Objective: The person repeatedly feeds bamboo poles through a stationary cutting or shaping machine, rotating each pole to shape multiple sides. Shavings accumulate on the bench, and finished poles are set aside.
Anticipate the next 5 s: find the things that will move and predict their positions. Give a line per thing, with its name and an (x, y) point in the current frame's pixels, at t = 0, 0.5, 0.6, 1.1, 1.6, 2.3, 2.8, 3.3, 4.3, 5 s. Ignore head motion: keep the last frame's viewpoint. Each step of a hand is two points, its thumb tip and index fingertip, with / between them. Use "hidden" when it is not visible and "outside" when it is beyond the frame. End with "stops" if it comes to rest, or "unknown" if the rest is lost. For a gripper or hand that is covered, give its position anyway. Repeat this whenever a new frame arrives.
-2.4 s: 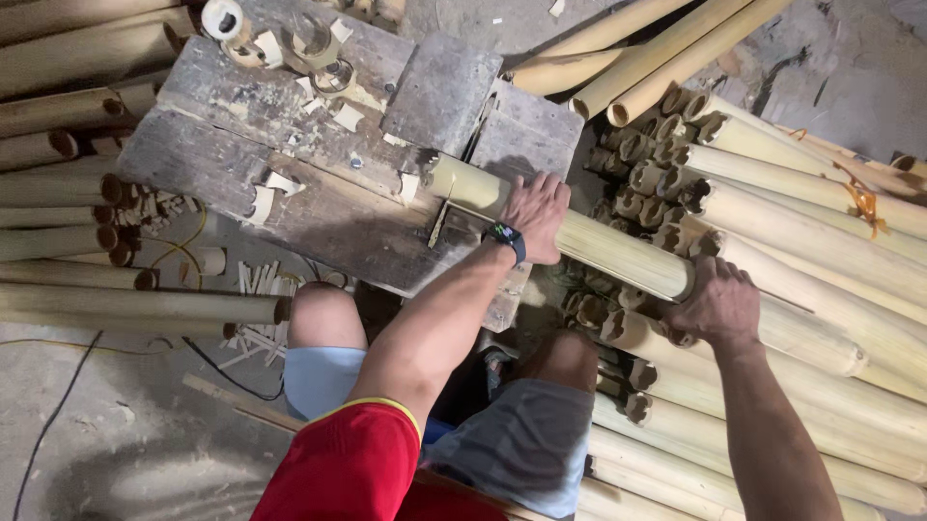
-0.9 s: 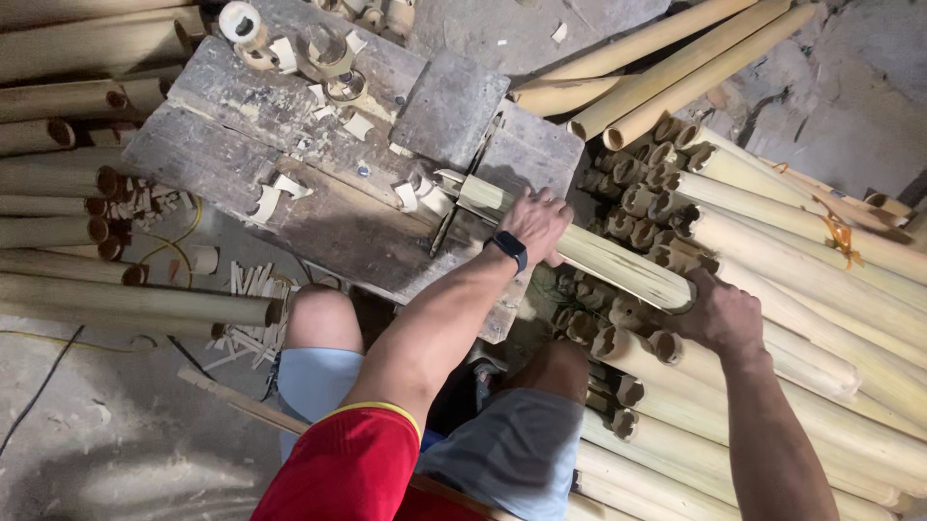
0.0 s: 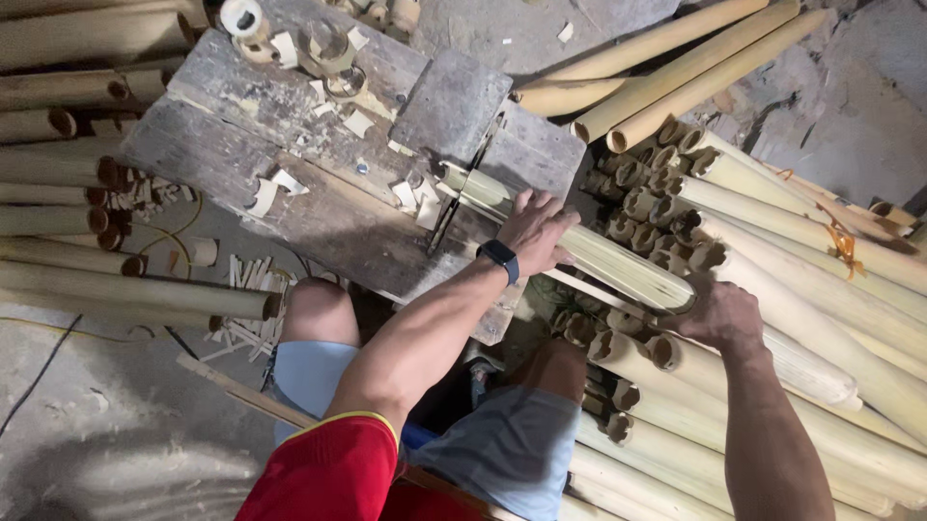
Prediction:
pale green bamboo pole: (647, 282) (641, 283) (640, 283) (648, 274) (659, 330) (580, 301) (316, 246) (372, 370) (380, 376) (425, 354)
thin bamboo measuring stick: (637, 311) (631, 315) (628, 315) (607, 314) (607, 314) (607, 314) (709, 254) (630, 325) (621, 256) (474, 354)
left hand: (572, 261)/(577, 215) (567, 267)/(569, 225) (567, 267)/(569, 226) (577, 251)/(581, 213) (502, 275)/(467, 203) (492, 392)/(496, 345) (345, 244)/(356, 221) (267, 330)/(297, 304) (245, 335)/(269, 314) (300, 304)/(315, 292)
right hand: (650, 327)/(683, 285) (644, 328)/(660, 278) (643, 326)/(660, 279) (641, 295)/(668, 284) (667, 361)/(710, 330) (641, 343)/(735, 330) (694, 252)/(693, 239) (581, 303)/(569, 280) (582, 222)/(600, 234) (450, 367)/(445, 346)

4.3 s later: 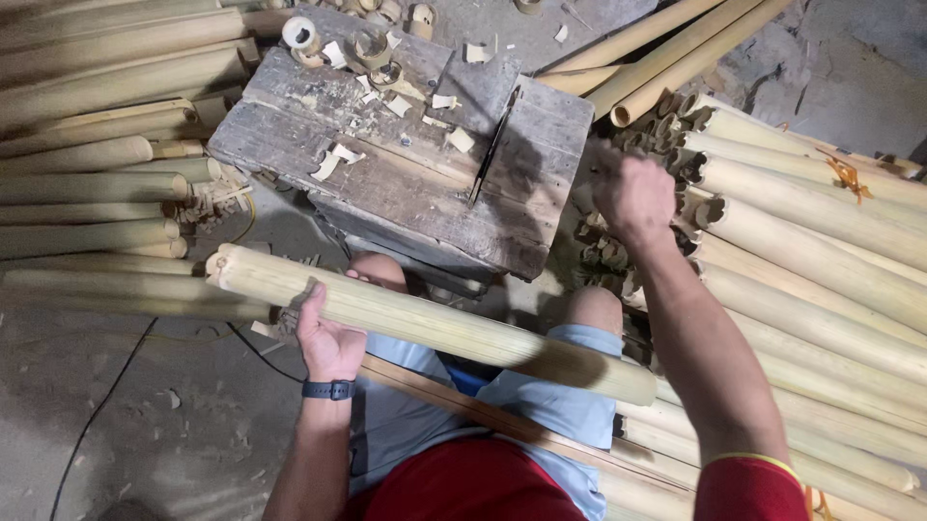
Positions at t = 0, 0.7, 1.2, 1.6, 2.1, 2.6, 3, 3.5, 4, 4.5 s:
pale green bamboo pole: (432, 326) (471, 305) (438, 327) (437, 327) (599, 272) (636, 253) (633, 254) (632, 243) stops
thin bamboo measuring stick: (637, 203) (514, 303) (474, 331) (470, 326) (640, 288) (678, 255) (676, 250) (673, 245) (671, 240) (708, 249)
left hand: (315, 289)/(332, 275) (356, 270)/(367, 263) (319, 286)/(342, 275) (314, 281)/(339, 276) (502, 254)/(500, 249) (572, 254)/(587, 210) (573, 245)/(583, 200) (585, 250)/(581, 192) (593, 245)/(583, 191) (567, 219)/(578, 187)
right hand: (598, 172)/(615, 183) (494, 310)/(488, 290) (469, 340)/(461, 316) (467, 345)/(464, 315) (602, 287)/(618, 261) (639, 272)/(641, 227) (634, 275)/(635, 231) (638, 275)/(662, 225) (650, 275)/(682, 252) (667, 266)/(691, 243)

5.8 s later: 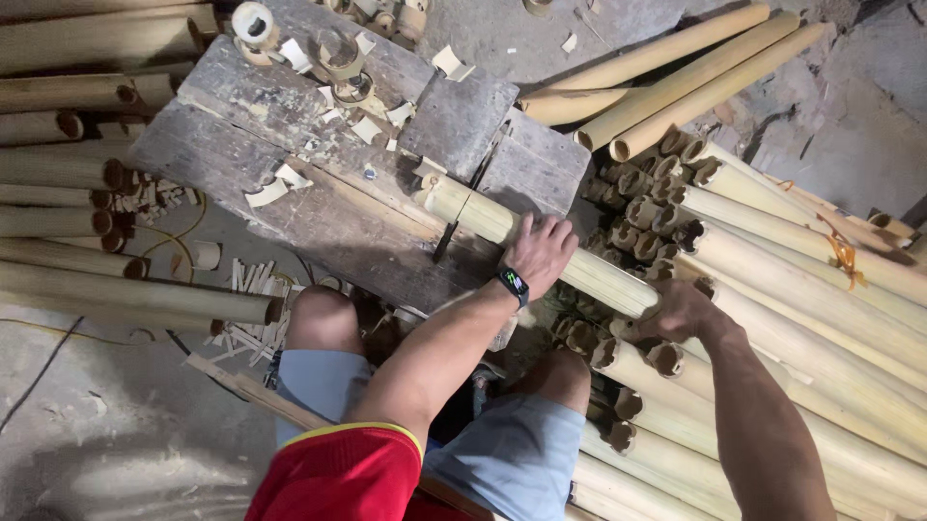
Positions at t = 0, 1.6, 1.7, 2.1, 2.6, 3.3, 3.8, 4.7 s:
pale green bamboo pole: (608, 284) outside outside outside outside outside outside hidden
cream bamboo pole: hidden hidden hidden outside outside outside outside (631, 489)
thin bamboo measuring stick: (681, 316) hidden hidden outside outside outside outside (611, 439)
right hand: (621, 336)/(636, 294) outside outside outside outside outside outside (588, 448)/(613, 413)

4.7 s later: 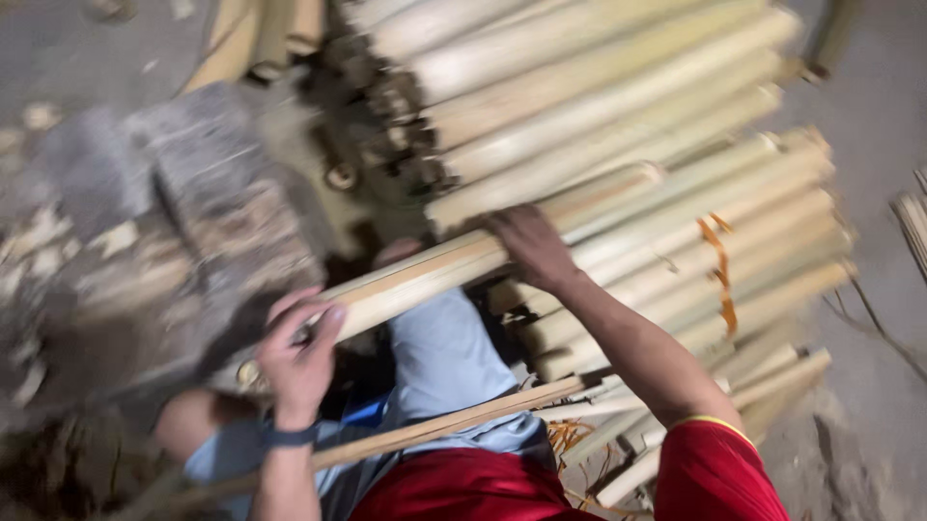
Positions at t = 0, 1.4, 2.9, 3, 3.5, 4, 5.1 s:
cream bamboo pole: (456, 263) (376, 131) (360, 103) (353, 118) (405, 192) (330, 251) (222, 299)
thin bamboo measuring stick: (485, 239) (395, 108) (408, 68) (392, 82) hidden hidden (292, 254)
left hand: (338, 309)/(328, 299) (325, 185)/(301, 140) (326, 178)/(273, 123) (299, 183)/(239, 147) (83, 255)/(123, 227) (114, 264)/(155, 276) (130, 324)/(54, 332)
right hand: (499, 262)/(479, 219) (393, 162)/(377, 96) (357, 144)/(385, 109) (369, 153)/(385, 125) (409, 191)/(435, 172) (403, 223)/(438, 196) (335, 240)/(337, 222)

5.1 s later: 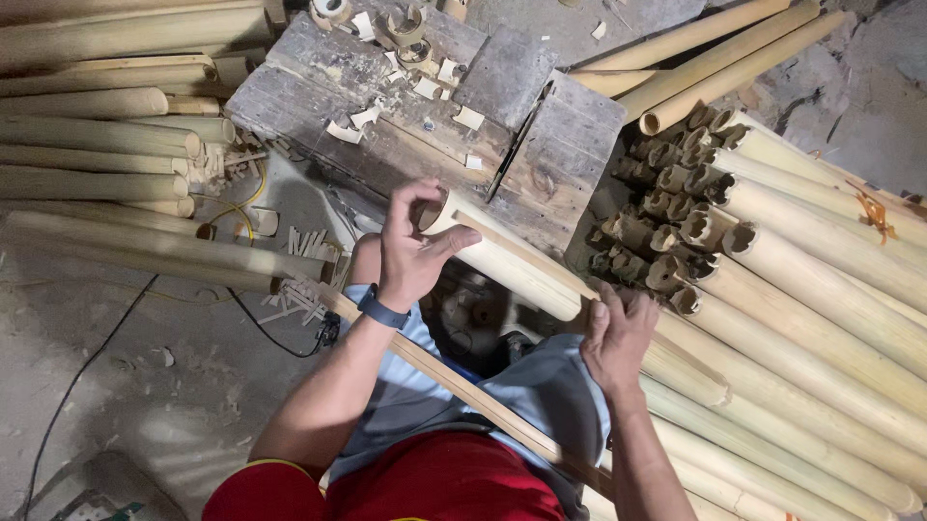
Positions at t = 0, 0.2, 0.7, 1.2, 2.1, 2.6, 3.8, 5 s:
cream bamboo pole: (582, 301) (587, 308) (594, 333) outside (649, 261) (646, 233) (656, 227) (719, 391)
thin bamboo measuring stick: (587, 294) (592, 304) (584, 328) hidden hidden hidden hidden (667, 385)
short bamboo ring offcut: hidden hidden hidden hidden hidden hidden (487, 172) (472, 259)
left hand: (475, 234)/(439, 194) (466, 233)/(443, 215) (450, 255)/(424, 245) (574, 281)/(570, 218) (572, 263)/(573, 234) (590, 259)/(597, 203) (587, 242)/(603, 198) (492, 252)/(500, 222)
right hand: (601, 306)/(599, 290) (584, 305)/(585, 284) (605, 340)/(575, 327) (771, 305)/(801, 268) (684, 320)/(700, 283) (676, 307)/(702, 264) (677, 297)/(715, 260) (687, 449)/(722, 410)

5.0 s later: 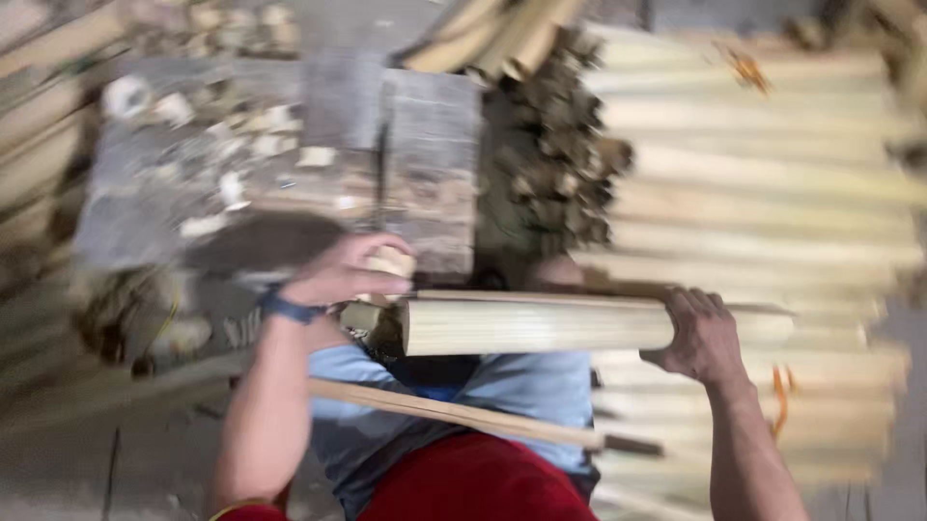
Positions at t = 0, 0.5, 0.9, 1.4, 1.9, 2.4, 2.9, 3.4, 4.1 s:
cream bamboo pole: (597, 324) outside outside outside outside outside hidden hidden hidden
pale bamboo pole with ringed end: hidden hidden (690, 328) (690, 328) (747, 337) (673, 311) (529, 323) (554, 310) (570, 213)
thin bamboo measuring stick: (608, 298) (677, 413) (727, 497) outside outside (761, 449) (506, 312) (540, 299) (570, 194)
bunch of long bamboo strips: (442, 412) (442, 412) (453, 461) (455, 439) stops
left hand: (389, 262)/(385, 228) (477, 347)/(476, 299) (352, 449)/(377, 422) (576, 351)/(567, 336) (638, 323)/(606, 319) (511, 288)/(488, 234) (298, 335)/(286, 307) (337, 308)/(333, 299) (493, 227)/(486, 181)
right hand: (647, 347)/(661, 299) outside outside outside outside (759, 475)/(771, 462) (568, 329)/(563, 308) (586, 321)/(587, 286) (589, 244)/(588, 185)

